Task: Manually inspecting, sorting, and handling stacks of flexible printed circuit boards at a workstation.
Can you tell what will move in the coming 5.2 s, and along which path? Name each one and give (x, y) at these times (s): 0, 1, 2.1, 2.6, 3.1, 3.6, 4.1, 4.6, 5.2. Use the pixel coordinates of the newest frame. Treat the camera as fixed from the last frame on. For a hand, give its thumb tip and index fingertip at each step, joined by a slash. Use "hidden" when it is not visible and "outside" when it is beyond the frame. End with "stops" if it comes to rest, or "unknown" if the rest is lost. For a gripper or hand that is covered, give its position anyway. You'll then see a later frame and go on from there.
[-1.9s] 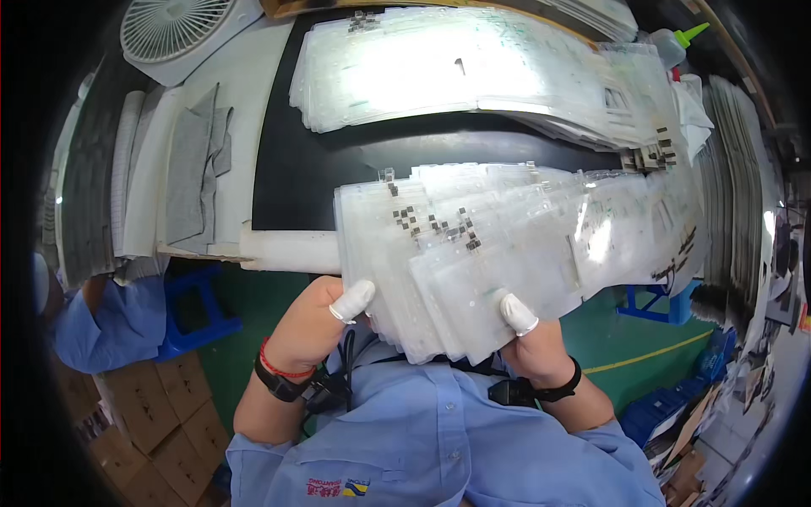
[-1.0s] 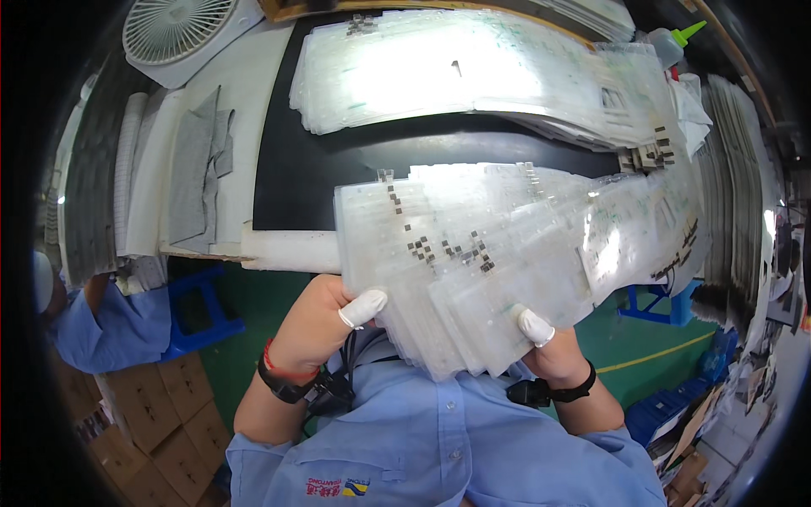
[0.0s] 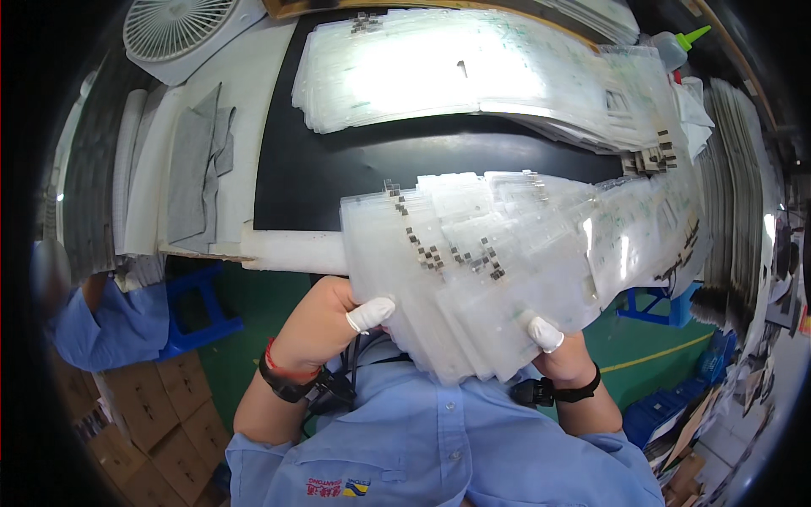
left hand: (387, 301)/(401, 311) (383, 293)/(401, 306) (404, 326)/(412, 321) (399, 319)/(412, 318) (359, 272)/(391, 300) (351, 260)/(391, 266) (390, 298)/(403, 309) (375, 277)/(399, 291) (384, 298)/(401, 318)
right hand: (526, 323)/(513, 289) (509, 323)/(484, 300) (517, 324)/(489, 305) (501, 306)/(477, 288) (489, 312)/(462, 304) (494, 325)/(471, 314) (507, 325)/(484, 319) (512, 321)/(493, 297) (518, 324)/(499, 298)

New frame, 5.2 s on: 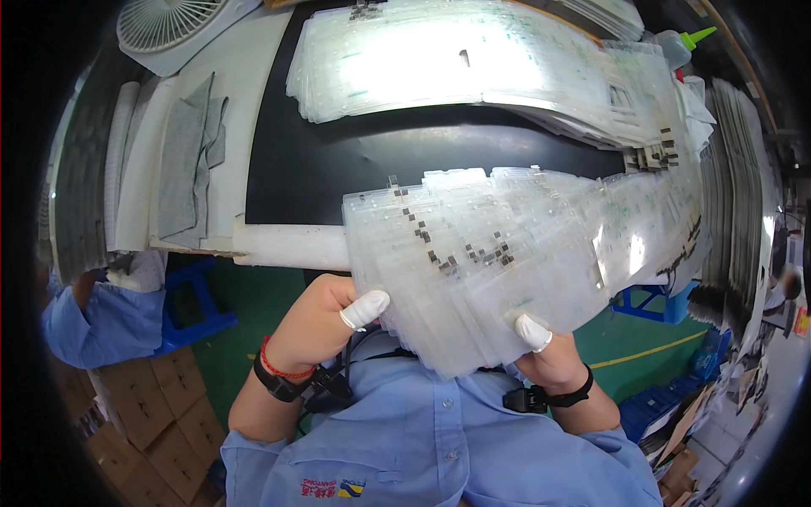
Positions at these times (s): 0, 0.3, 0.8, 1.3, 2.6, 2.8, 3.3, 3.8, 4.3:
fanned bundle of translucent circuit sheets: (531, 251) (533, 253) (532, 256) (534, 259) (547, 247) (554, 250) (573, 206) (570, 49) hidden
left hand: (380, 294)/(398, 314) (386, 298)/(399, 312) (379, 294)/(396, 311) (388, 305)/(400, 313) (444, 311)/(449, 290) (447, 329)/(456, 276) (415, 314)/(433, 228) (354, 43)/(365, 50) (284, 45)/(307, 40)
right hand: (517, 321)/(497, 294) (520, 325)/(504, 294) (525, 320)/(499, 293) (524, 326)/(506, 289) (469, 320)/(444, 330) (628, 338)/(544, 287) (709, 258)/(692, 222) (662, 105)/(647, 86) (651, 188)/(614, 167)

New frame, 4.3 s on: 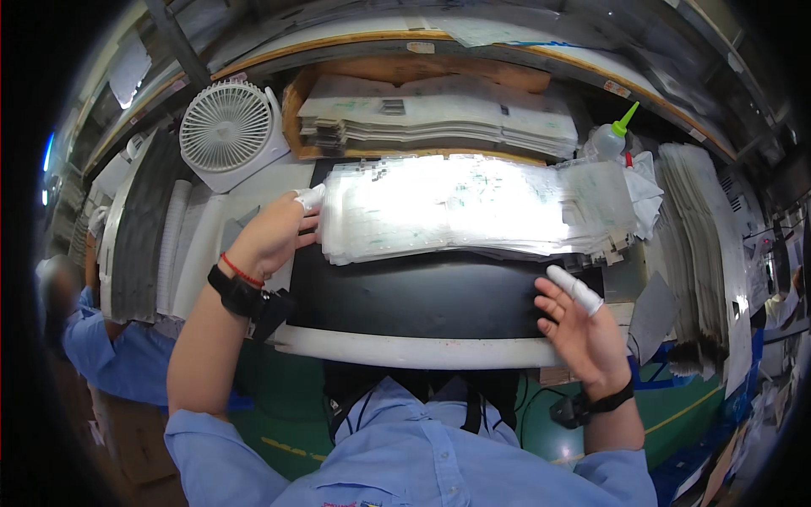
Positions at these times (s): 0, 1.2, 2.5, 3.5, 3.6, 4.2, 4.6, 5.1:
left hand: (310, 198)/(326, 192) (329, 177)/(335, 185) (342, 197)/(328, 171) (352, 201)/(344, 182) (352, 202)/(344, 183) (341, 191)/(347, 181) (349, 190)/(355, 181) (352, 198)/(355, 183)
right hand: (579, 283)/(551, 273) (520, 309)/(491, 293) (433, 342)/(428, 276) (460, 230)/(449, 213) (460, 231)/(450, 214) (452, 318)/(427, 282) (463, 262)/(465, 225) (451, 219)/(456, 214)

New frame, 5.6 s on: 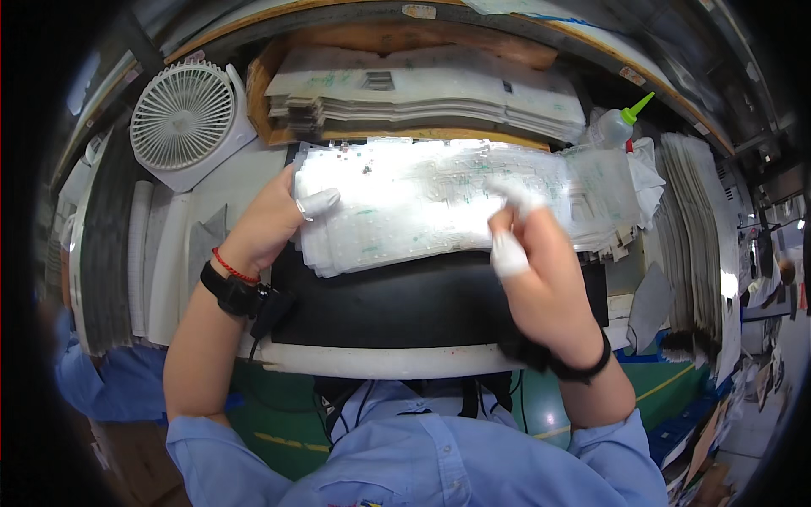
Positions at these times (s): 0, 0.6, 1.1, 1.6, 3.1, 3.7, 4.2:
loose stack of translucent circuit sheets: (471, 200) (482, 211) (498, 253) (468, 298) (380, 377) (464, 266) (445, 257)
left hand: (339, 193)/(338, 168) (353, 203)/(346, 159) (411, 326)/(362, 216) (280, 468)/(277, 371) (311, 372)/(341, 333) (380, 336)/(397, 312) (208, 205)/(248, 188)
right hand: (487, 254)/(479, 230) (449, 314)/(398, 320) (498, 279)/(445, 251) (451, 408)/(449, 340) (507, 456)/(464, 443) (623, 268)/(603, 242) (592, 118)/(580, 129)

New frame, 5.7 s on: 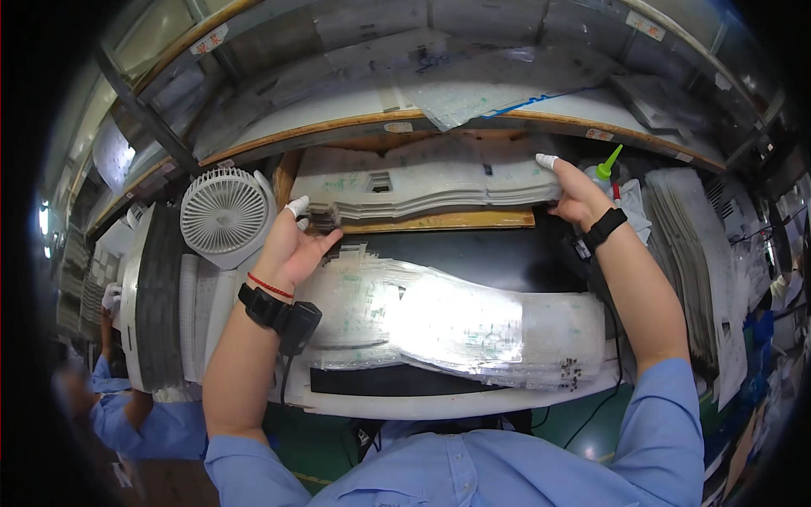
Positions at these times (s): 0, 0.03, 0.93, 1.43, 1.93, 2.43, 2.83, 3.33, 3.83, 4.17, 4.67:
thick aligned stack of circuit sheets: (428, 181) (429, 180) (431, 178) (432, 183) (434, 181) (464, 218) (609, 326) (793, 348) (759, 308) (765, 308) (762, 403)
left hand: (305, 198)/(317, 198) (305, 198)/(316, 198) (291, 173)/(318, 183) (299, 168)/(319, 178) (306, 175)/(319, 176) (294, 200)/(315, 195) (317, 227)/(373, 210) (798, 184)/(784, 187) (767, 213)/(760, 211) (775, 213)/(767, 210) unknown
right hand: (538, 157)/(532, 166) (538, 157)/(531, 166) (543, 150)/(530, 159) (540, 151)/(525, 159) (534, 167)/(527, 166) (600, 210)/(581, 197) (715, 382)/(710, 338) unknown

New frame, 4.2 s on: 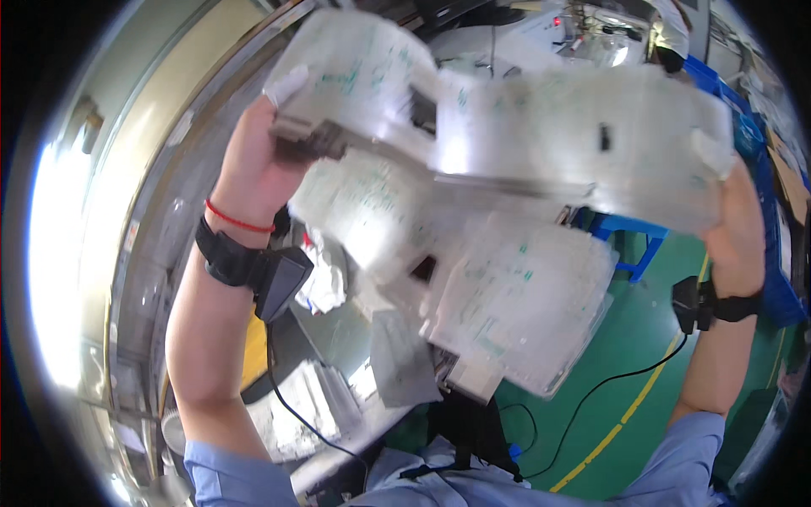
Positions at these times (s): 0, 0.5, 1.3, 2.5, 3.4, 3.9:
thick aligned stack of circuit sheets: (507, 127) (357, 499) (224, 494) (494, 101) (474, 181) (483, 190)
left hand: (294, 78)/(322, 74) (106, 395)/(103, 332) (144, 432)/(163, 421) (350, 69)/(367, 78) (372, 139)/(380, 146) (398, 137)/(393, 149)

